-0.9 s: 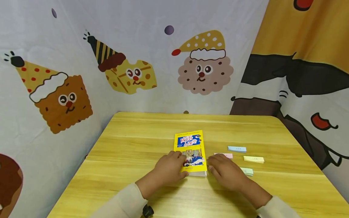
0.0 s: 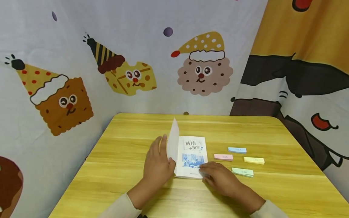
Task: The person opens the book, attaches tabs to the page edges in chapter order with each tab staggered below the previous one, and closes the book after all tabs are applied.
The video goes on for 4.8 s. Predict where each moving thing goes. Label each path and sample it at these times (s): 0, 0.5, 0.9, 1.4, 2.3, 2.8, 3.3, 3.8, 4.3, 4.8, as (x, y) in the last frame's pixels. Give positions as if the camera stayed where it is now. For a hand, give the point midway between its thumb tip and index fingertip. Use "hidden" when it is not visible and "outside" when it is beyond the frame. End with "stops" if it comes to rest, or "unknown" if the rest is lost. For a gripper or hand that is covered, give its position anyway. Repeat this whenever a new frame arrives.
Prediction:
yellow-covered paperback book: (185, 155) (180, 155) stops
left hand: (169, 148) (180, 170) (186, 173) (172, 147) (185, 166) (169, 147) (184, 173) (183, 162) (171, 151) (182, 172)
right hand: (202, 176) (203, 171) (204, 168) (202, 176) (204, 165) (206, 172) (205, 172) (206, 166) (205, 172) (206, 174)

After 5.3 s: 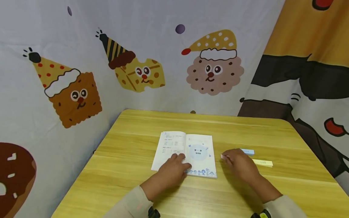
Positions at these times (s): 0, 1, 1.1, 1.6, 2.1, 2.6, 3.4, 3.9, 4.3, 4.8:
pink sticky tab: (222, 156) (223, 156) (223, 156) (223, 156) (223, 157) (223, 157) (218, 142) (213, 138) stops
right hand: (223, 159) (227, 158) (227, 158) (227, 158) (226, 159) (228, 160) (220, 142) (214, 137) stops

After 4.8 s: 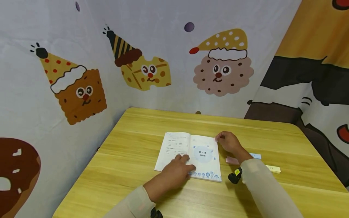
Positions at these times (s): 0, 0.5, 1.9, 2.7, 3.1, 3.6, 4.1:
pink sticky tab: (218, 139) (217, 140) (221, 140) (223, 141) (223, 134) (188, 117) (168, 135)
left hand: (194, 174) (194, 174) (194, 174) (196, 174) (193, 164) (185, 149) (192, 171)
right hand: (218, 139) (218, 139) (224, 141) (223, 178) (216, 177) stops

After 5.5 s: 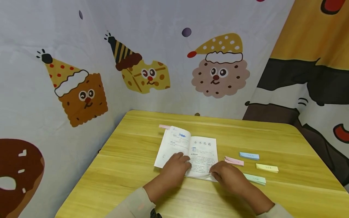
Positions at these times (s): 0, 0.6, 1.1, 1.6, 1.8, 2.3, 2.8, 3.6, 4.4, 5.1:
left hand: (188, 168) (191, 158) (181, 151) (192, 172) (195, 174) (188, 154) (185, 162) (188, 156) (191, 169) (184, 150)

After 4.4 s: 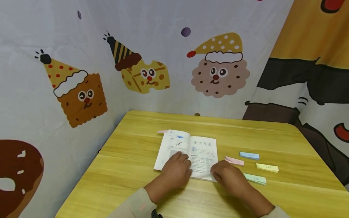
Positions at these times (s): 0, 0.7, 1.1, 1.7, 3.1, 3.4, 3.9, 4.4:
left hand: (191, 169) (184, 150) (186, 162) (189, 155) (187, 152) (184, 154) (192, 169) (184, 151)
right hand: (214, 175) (211, 178) (214, 177) (211, 169) (211, 175) (212, 178) (212, 171) (210, 177)

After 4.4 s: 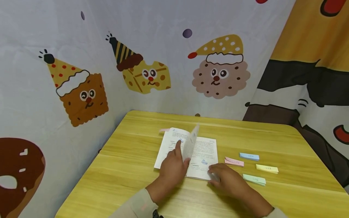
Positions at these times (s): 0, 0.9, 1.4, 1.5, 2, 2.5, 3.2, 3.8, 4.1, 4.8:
left hand: (185, 151) (193, 169) (186, 152) (183, 150) (187, 165) (192, 166) (188, 159) (192, 168) (192, 166) (183, 150)
right hand: (210, 177) (213, 172) (211, 178) (212, 179) (214, 176) (212, 166) (214, 176) (213, 176) (211, 167) (213, 177)

